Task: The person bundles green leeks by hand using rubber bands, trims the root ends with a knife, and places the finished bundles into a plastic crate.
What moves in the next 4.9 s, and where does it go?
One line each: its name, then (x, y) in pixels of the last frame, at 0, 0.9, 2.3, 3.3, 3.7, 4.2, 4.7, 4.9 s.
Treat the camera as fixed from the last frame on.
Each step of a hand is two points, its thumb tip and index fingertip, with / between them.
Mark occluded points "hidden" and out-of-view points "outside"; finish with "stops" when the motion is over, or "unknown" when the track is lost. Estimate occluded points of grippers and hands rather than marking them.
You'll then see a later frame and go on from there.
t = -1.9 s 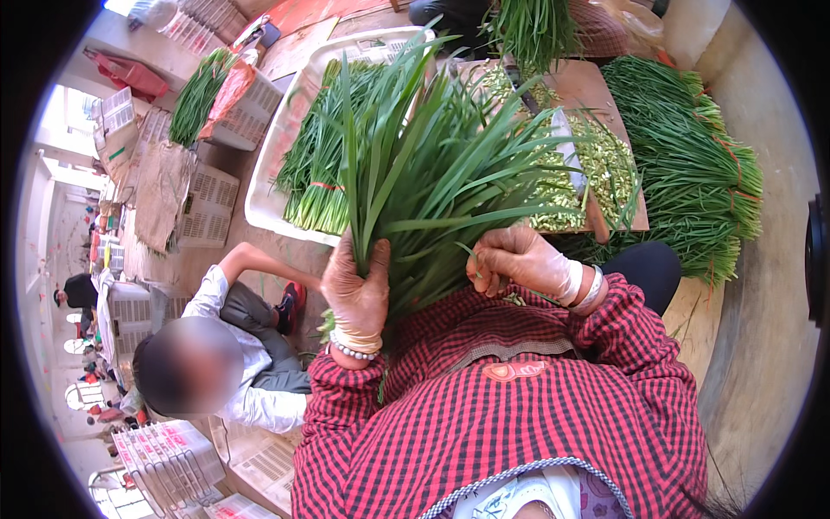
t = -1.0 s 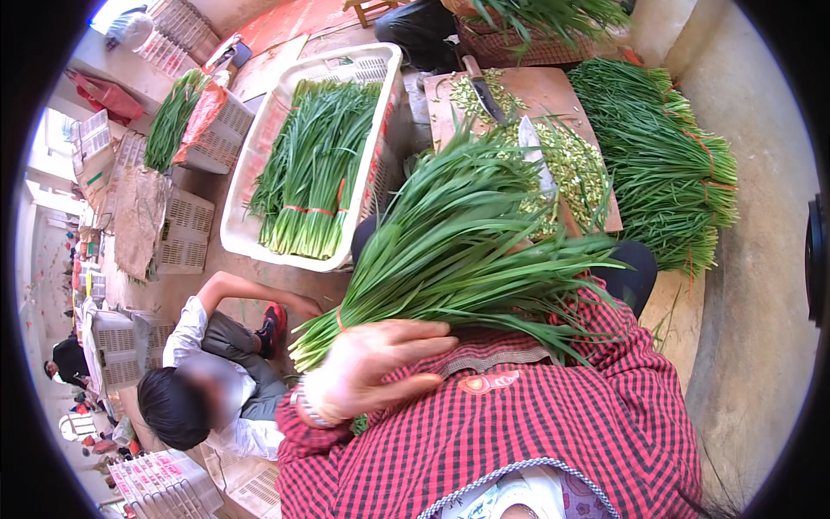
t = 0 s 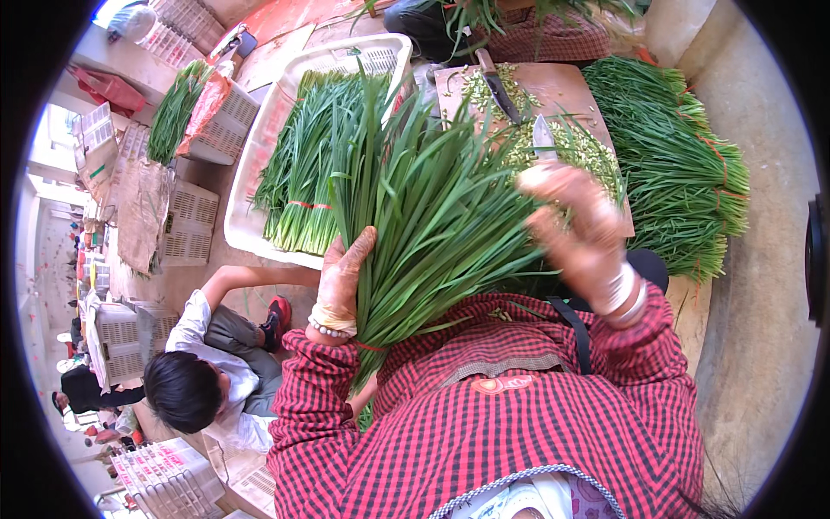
leek bundle with red tie: (421, 234) (391, 256) (389, 220) (388, 246) (379, 251) (360, 210) (361, 223) (329, 233)
left hand: (370, 232)/(378, 220) (340, 229)/(344, 224) (373, 219)/(365, 200) (350, 331)/(331, 282) (363, 343)/(351, 295) (378, 305)/(369, 253) (371, 295)/(372, 255) (317, 272)/(363, 251)
right hand: (535, 218)/(529, 184) (468, 299)/(431, 266) (399, 277)/(396, 263) (461, 280)/(449, 268) (455, 252)/(446, 248) (369, 256)/(347, 218) (420, 275)/(413, 273) (502, 245)/(497, 227)

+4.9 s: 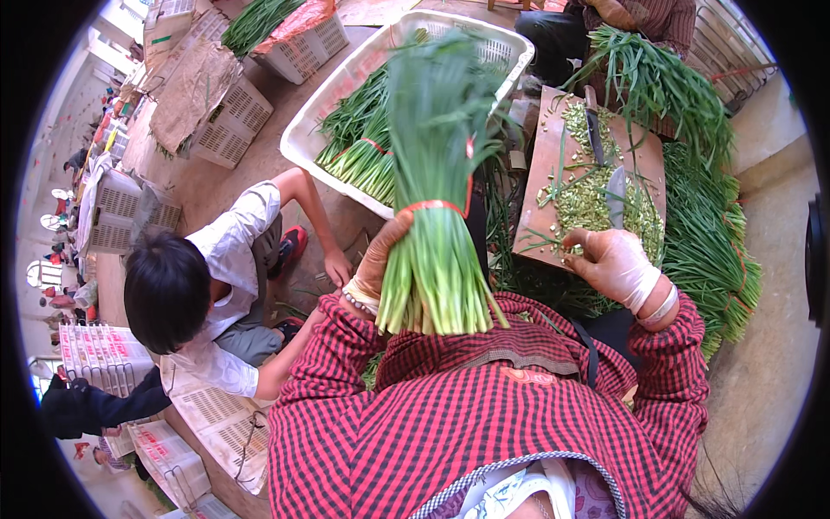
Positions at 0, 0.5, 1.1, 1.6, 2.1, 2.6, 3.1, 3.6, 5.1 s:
leek bundle with red tie: (434, 182) (434, 185) (496, 169) (496, 143) (473, 90) (354, 21) (360, 118) (361, 118) hidden
left hand: (412, 213)/(454, 214) (425, 202)/(453, 196) (478, 182)/(513, 191) (474, 175)/(505, 171) (477, 105)/(485, 110) (340, 67)/(338, 51) (363, 134)/(346, 131) (371, 134)/(342, 126) (467, 162)/(463, 145)
right hand: (571, 260)/(570, 243) (516, 224)/(503, 211) (550, 228)/(523, 204) (518, 261)/(541, 195) (550, 230)/(554, 180) (541, 284)/(546, 274) (537, 267)/(542, 268) (539, 259)/(543, 261) (717, 260)/(709, 282)

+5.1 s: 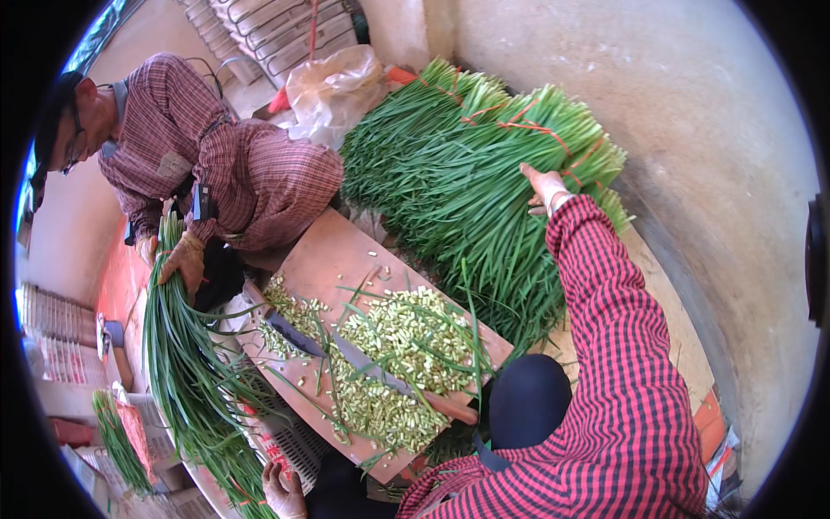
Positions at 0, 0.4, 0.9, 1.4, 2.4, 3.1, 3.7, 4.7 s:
leek bundle with long-tailed red tie: (525, 195) (527, 193) (547, 283) outside (321, 464) (334, 454) (323, 457) (360, 495)
wooden-handled knife: (396, 381) (396, 381) (396, 381) (403, 385) (423, 394) (428, 383) (391, 355) (406, 401)
left hand: (292, 473)/(276, 462) (295, 471)/(277, 461) (284, 439)/(258, 416) unknown
right hand: (519, 165)/(539, 178) (528, 174)/(552, 177) (595, 289)/(588, 239) (436, 426)/(441, 395) (478, 441)/(470, 418) (470, 421)/(479, 400) (428, 395)/(434, 377) outside/(400, 518)

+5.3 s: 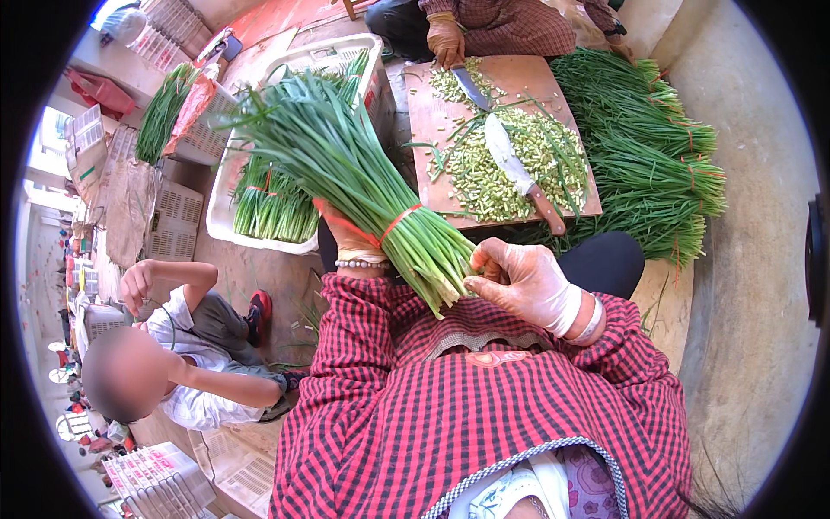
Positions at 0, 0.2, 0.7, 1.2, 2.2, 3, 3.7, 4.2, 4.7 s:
leek bundle with long-tailed red tie: (363, 188) (372, 187) (330, 191) (323, 200) (350, 190) (334, 191) (331, 190) (351, 187) (366, 193)
left hand: (322, 183)/(349, 155) (331, 171)/(360, 148) (279, 191)/(302, 160) (281, 195)/(301, 162) (316, 181)/(339, 164) (292, 188)/(313, 166) (294, 192)/(315, 170) (310, 186)/(330, 170) (325, 187)/(347, 171)
right hand: (473, 283)/(481, 271) (475, 275)/(478, 271) (568, 279)/(571, 276) (535, 241)/(530, 219) (458, 267)/(462, 258) (458, 260)/(482, 262) (518, 269)/(528, 268) (464, 254)/(472, 245) (478, 273)/(482, 275)

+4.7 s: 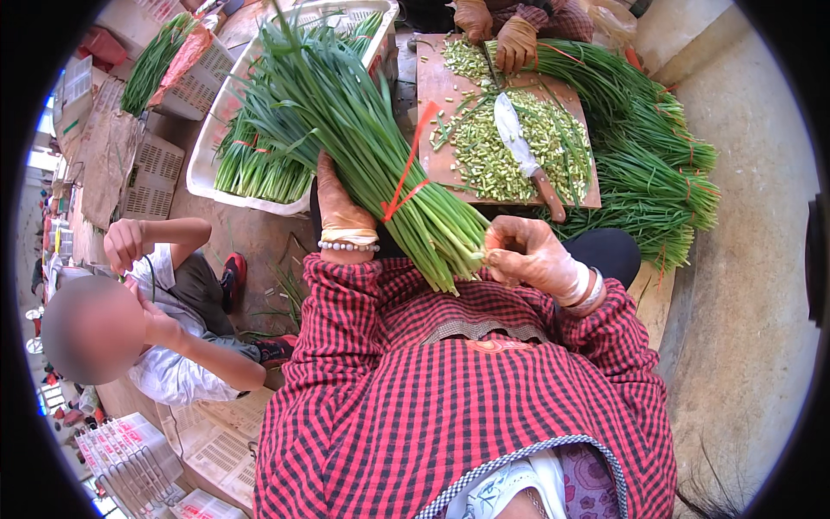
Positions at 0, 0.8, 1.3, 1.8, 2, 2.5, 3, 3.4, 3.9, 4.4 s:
leek bundle with long-tailed red tie: (367, 156) (345, 153) (345, 152) (313, 160) (335, 147) (346, 143) (349, 152) (353, 154) stops
left hand: (323, 145)/(348, 130) (299, 149)/(325, 129) (296, 147)/(321, 125) (268, 161)/(290, 139) (292, 151)/(317, 130) (317, 144)/(339, 130) (312, 146)/(335, 131) (316, 151)/(341, 131) (327, 150)/(353, 134) (321, 151)/(344, 134)
right hand: (487, 256)/(490, 258) (499, 249)/(507, 251) (463, 253)/(473, 247) (609, 226)/(610, 215) (477, 243)/(484, 225) (442, 229)/(456, 225) (466, 260)/(472, 261) (462, 251)/(467, 235) (466, 251)/(470, 241) (455, 248)/(466, 242)

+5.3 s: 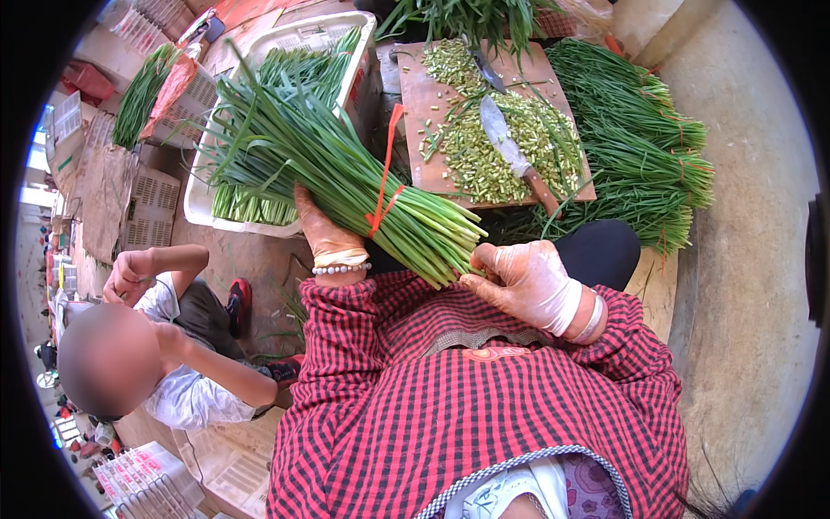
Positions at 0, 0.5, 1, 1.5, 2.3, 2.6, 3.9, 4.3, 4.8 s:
leek bundle with long-tailed red tie: (344, 175) (339, 171) (345, 170) (355, 166) (456, 149) (459, 147) (436, 125) (463, 147) (464, 150)
left hand: (300, 176)/(322, 153) (298, 173)/(322, 151) (303, 167)/(327, 145) (328, 155)/(347, 141) (387, 155)/(409, 143) (382, 153)/(403, 139) (430, 118)/(441, 115) (404, 127)/(432, 124) (404, 134)/(436, 132)
right hand: (468, 282)/(485, 270) (464, 262)/(477, 260) (457, 263)/(469, 262) (444, 218)/(459, 164) (558, 129)/(553, 126) (575, 136)/(560, 134) (462, 186)/(473, 135) (545, 124)/(549, 112) (559, 125)/(558, 122)

